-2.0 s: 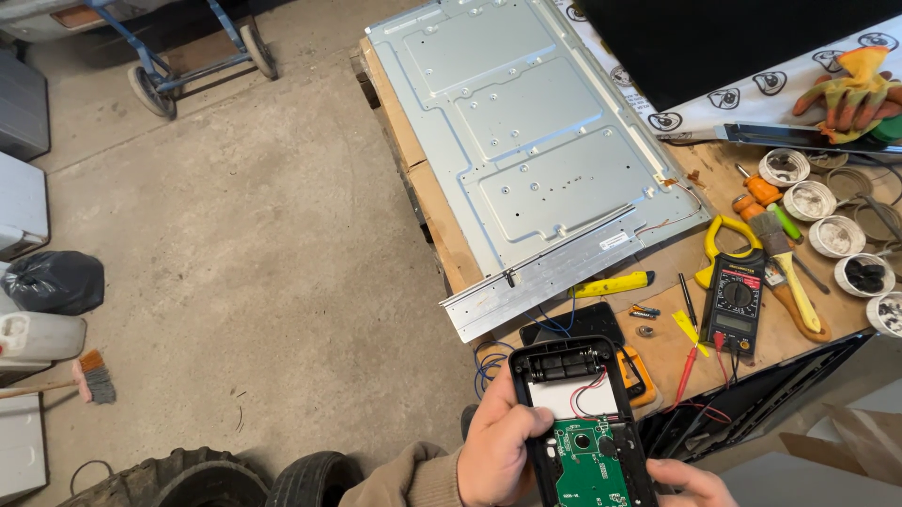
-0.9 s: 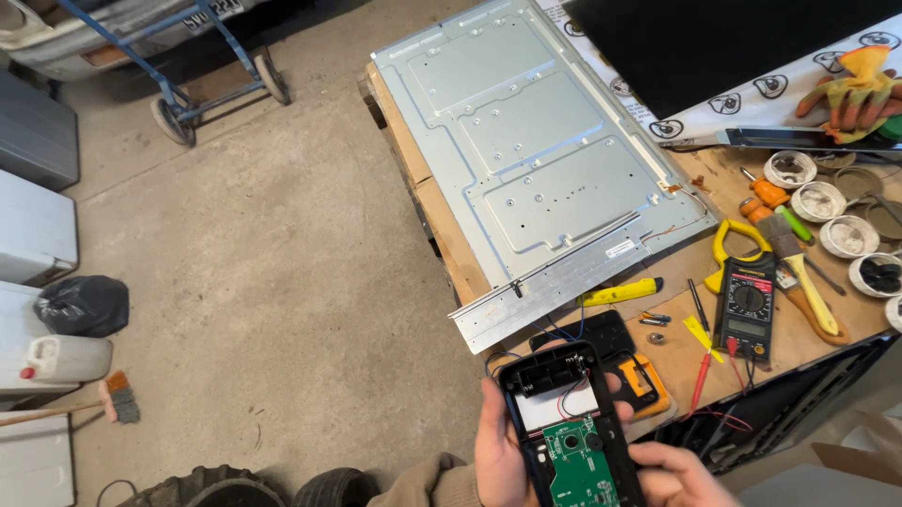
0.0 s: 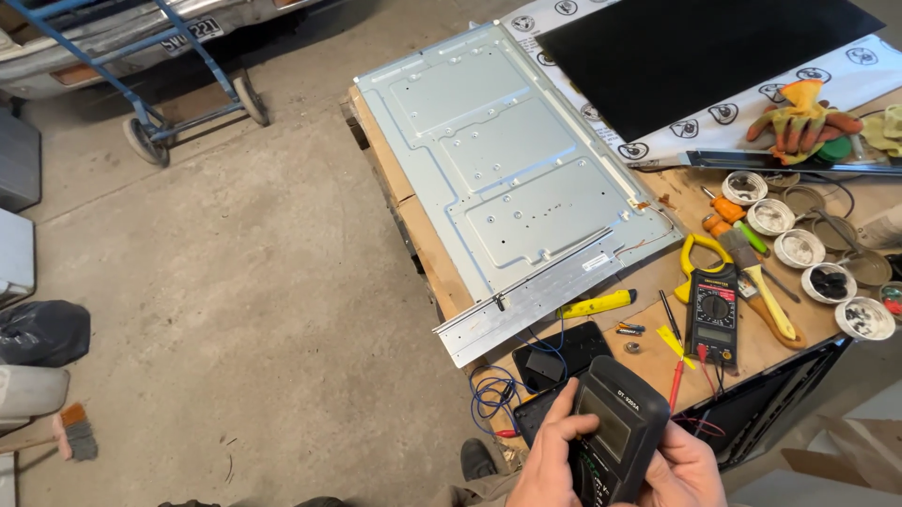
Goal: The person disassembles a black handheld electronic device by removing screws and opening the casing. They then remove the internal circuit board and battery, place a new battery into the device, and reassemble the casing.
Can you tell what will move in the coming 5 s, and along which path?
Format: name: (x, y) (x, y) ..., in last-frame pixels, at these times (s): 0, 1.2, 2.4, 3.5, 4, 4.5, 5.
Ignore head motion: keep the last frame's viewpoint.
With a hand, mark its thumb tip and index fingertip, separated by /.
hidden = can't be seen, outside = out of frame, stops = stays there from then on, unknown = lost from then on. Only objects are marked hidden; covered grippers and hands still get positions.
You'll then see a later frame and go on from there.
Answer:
black multimeter with open back: (612, 437) (592, 456) (598, 480) (597, 477) (594, 471) (597, 482) (594, 484)
left hand: (614, 469)/(586, 420) (542, 446)/(569, 417) (566, 451)/(579, 421) (560, 459)/(533, 443) (553, 429)/(563, 399) (579, 467)/(571, 406) (582, 468)/(570, 410)
right hand: (641, 440)/(626, 403) (656, 462)/(655, 408) (664, 491)/(655, 438) (656, 483)/(649, 430) (650, 467)/(628, 420) (656, 484)/(640, 430) (653, 482)/(640, 430)

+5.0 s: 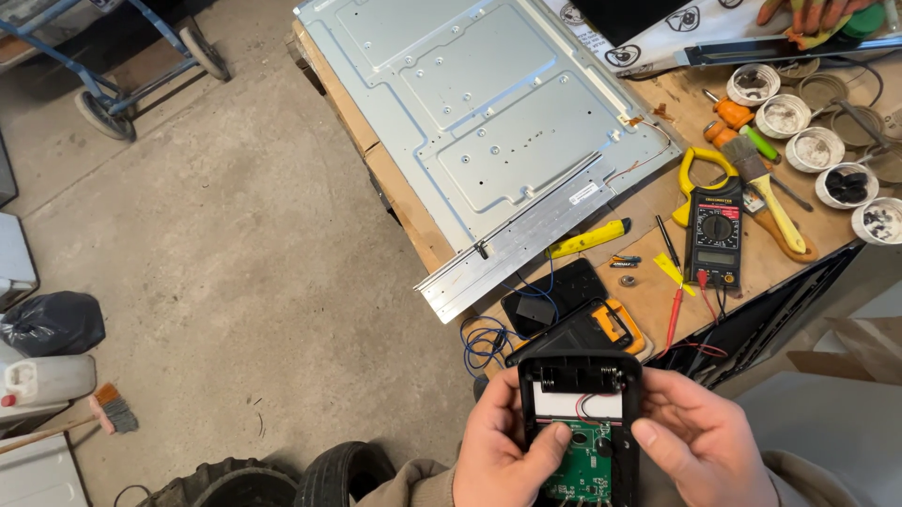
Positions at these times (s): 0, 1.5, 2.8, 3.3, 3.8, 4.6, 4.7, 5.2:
black multimeter with open back: (581, 439) (584, 431) (573, 427) (573, 431) (577, 433) (577, 432) (575, 434) (567, 457)
left hand: (563, 431)/(549, 370) (567, 428)/(554, 358) (552, 375)/(552, 351) (553, 380)/(565, 366) (557, 385)/(571, 368) (561, 394)/(587, 383) (558, 400)/(584, 386) (558, 435)/(575, 425)
right hand: (645, 428)/(631, 375) (592, 383)/(578, 366) (589, 382)/(574, 357) (594, 381)/(579, 349) (596, 380)/(580, 361) (611, 407)/(586, 364) (626, 435)/(589, 371) (621, 481)/(606, 431)

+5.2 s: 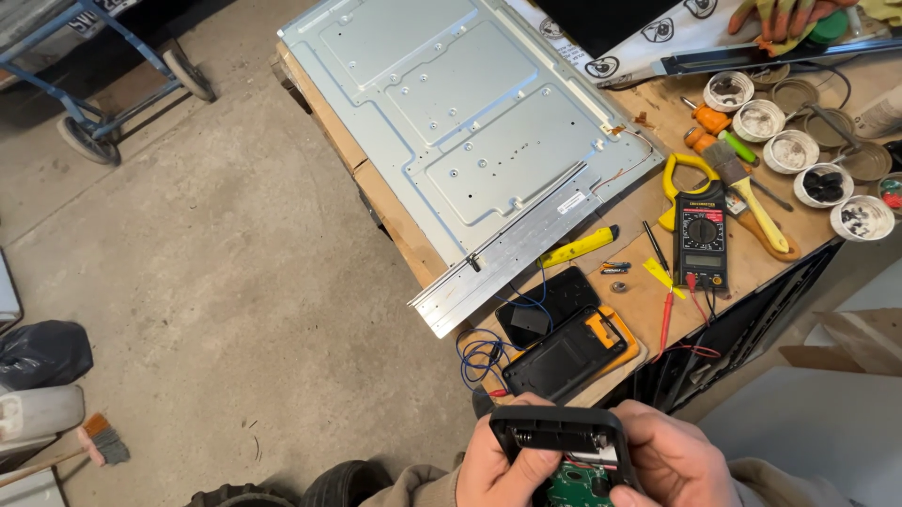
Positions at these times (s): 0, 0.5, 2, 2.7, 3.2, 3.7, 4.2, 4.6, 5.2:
black multimeter with open back: (564, 465) (566, 459) (560, 440) (570, 441) (573, 442) (572, 444) (575, 445) (577, 449) (577, 456)
left hand: (553, 443)/(570, 432) (541, 431)/(558, 414) (522, 395)/(521, 385) (512, 403)/(541, 364) (514, 404)/(542, 376) (505, 384)/(542, 368) (564, 404)/(547, 359) (588, 400)/(533, 352) (590, 422)/(549, 361)
right hand: (618, 486)/(602, 437) (617, 470)/(597, 422) (601, 439)/(583, 398) (577, 400)/(560, 339) (555, 402)/(559, 338) (579, 398)/(563, 336) (598, 405)/(572, 324) (597, 416)/(578, 319) (624, 443)/(581, 335)

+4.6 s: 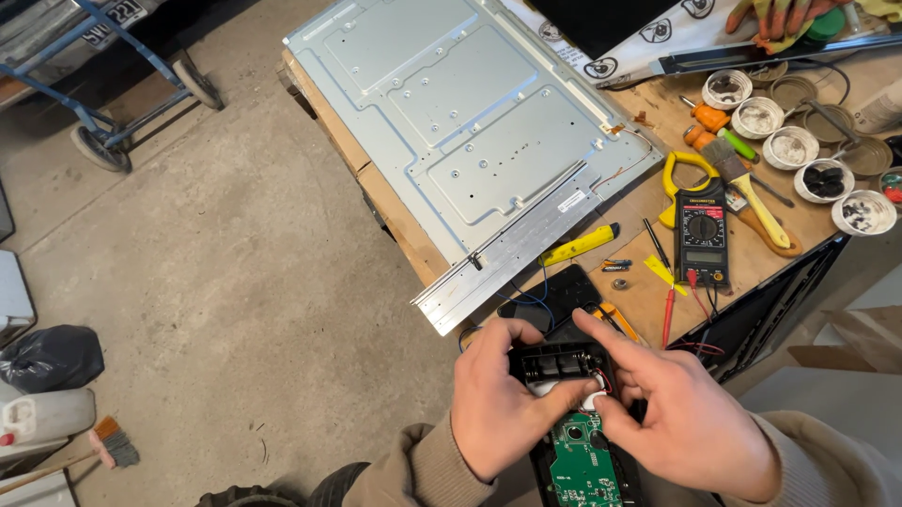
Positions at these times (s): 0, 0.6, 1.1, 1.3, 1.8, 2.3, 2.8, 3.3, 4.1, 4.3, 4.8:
black multimeter with open back: (575, 434) (575, 440) (562, 435) (553, 426) (556, 427) (561, 430) (560, 431) (561, 429) (525, 417) (513, 420) (508, 428)
left hand: (585, 386)/(531, 340) (587, 406)/(547, 347) (522, 398)/(530, 364) (509, 391)/(523, 361) (536, 421)/(555, 384) (561, 444)/(555, 383) (563, 448)/(557, 386) (560, 449)/(556, 380) (500, 441)/(551, 381) (489, 444)/(548, 391) (510, 449)/(542, 401)
right hand: (595, 402)/(576, 308) (621, 428)/(579, 323) (620, 427)/(593, 356) (626, 481)/(598, 382) outside/(604, 406) (624, 478)/(594, 422) (623, 473)/(587, 418) (627, 467)/(582, 416) outside/(555, 437) (578, 506)/(543, 449) outside/(530, 465)

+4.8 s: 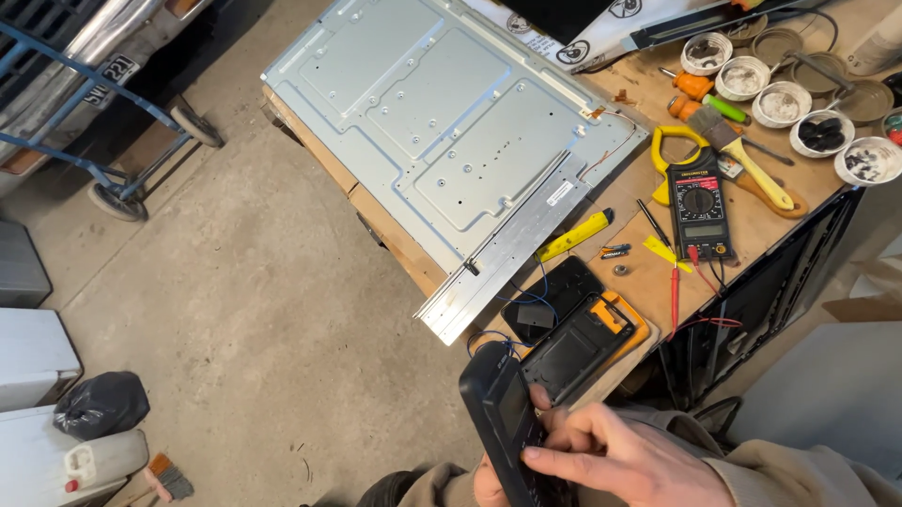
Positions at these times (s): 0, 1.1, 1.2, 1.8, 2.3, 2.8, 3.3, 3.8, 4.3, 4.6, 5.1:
black multimeter with open back: (510, 430) (507, 429) (509, 429) (505, 426) (503, 426) (512, 427) (516, 423) (548, 409) (586, 402) (576, 408) (535, 415)
left hand: (512, 451)/(543, 398) (479, 487)/(537, 395) (479, 492)/(540, 395) (475, 482)/(536, 389) (468, 464)/(538, 392) (466, 453)/(548, 395) (471, 448)/(551, 393) (547, 430)/(533, 363) (570, 451)/(549, 365) (560, 444)/(543, 372) (514, 435)/(514, 361)
right hand: (587, 504)/(535, 464) (546, 489)/(571, 474) (547, 489)/(571, 476) (548, 488)/(571, 474) (549, 492)/(569, 471) (574, 489)/(571, 470) (579, 481)/(569, 463) (584, 449)/(565, 412) (635, 446)/(593, 387) (622, 451)/(579, 393) (592, 466)/(548, 408)

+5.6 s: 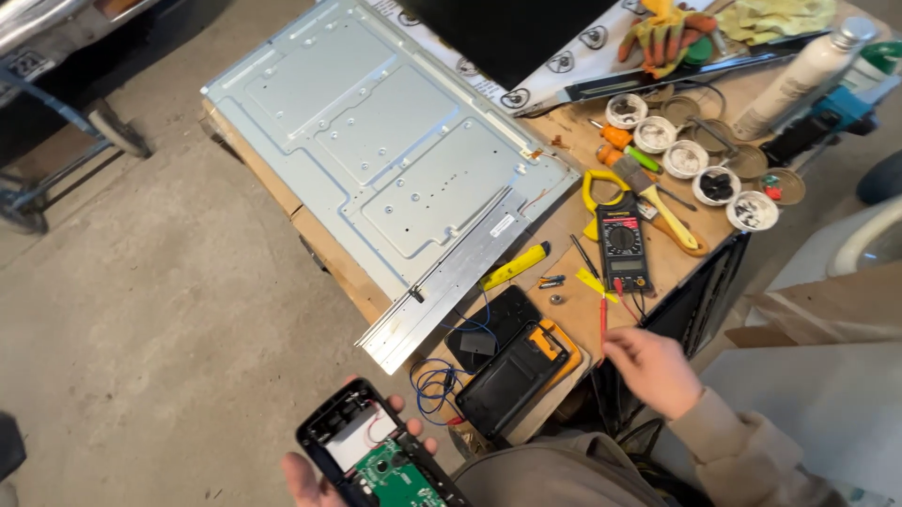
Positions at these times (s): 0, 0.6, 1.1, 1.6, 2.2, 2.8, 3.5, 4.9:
black multimeter with open back: (378, 456) (396, 438) (407, 435) (438, 426) (473, 427) (480, 433) (479, 432) (469, 421)
black and orange AAA battery: (552, 279) (547, 279) (544, 279) (529, 285) (481, 372) (454, 404) (448, 417) (442, 396)
left hand: (282, 455)/(355, 382) (305, 431)/(364, 363) (318, 416)/(373, 356) (350, 401)/(397, 343) (391, 397)/(444, 338) (402, 396)/(465, 347) (453, 419)/(447, 369) (441, 407)/(429, 362)
right hand: (603, 352)/(603, 340) (558, 285)/(542, 278) (553, 290)/(547, 279) (544, 290)/(539, 270) (523, 362)/(517, 339) (503, 394)/(501, 374) (502, 396)/(499, 380) (559, 279)/(551, 269)

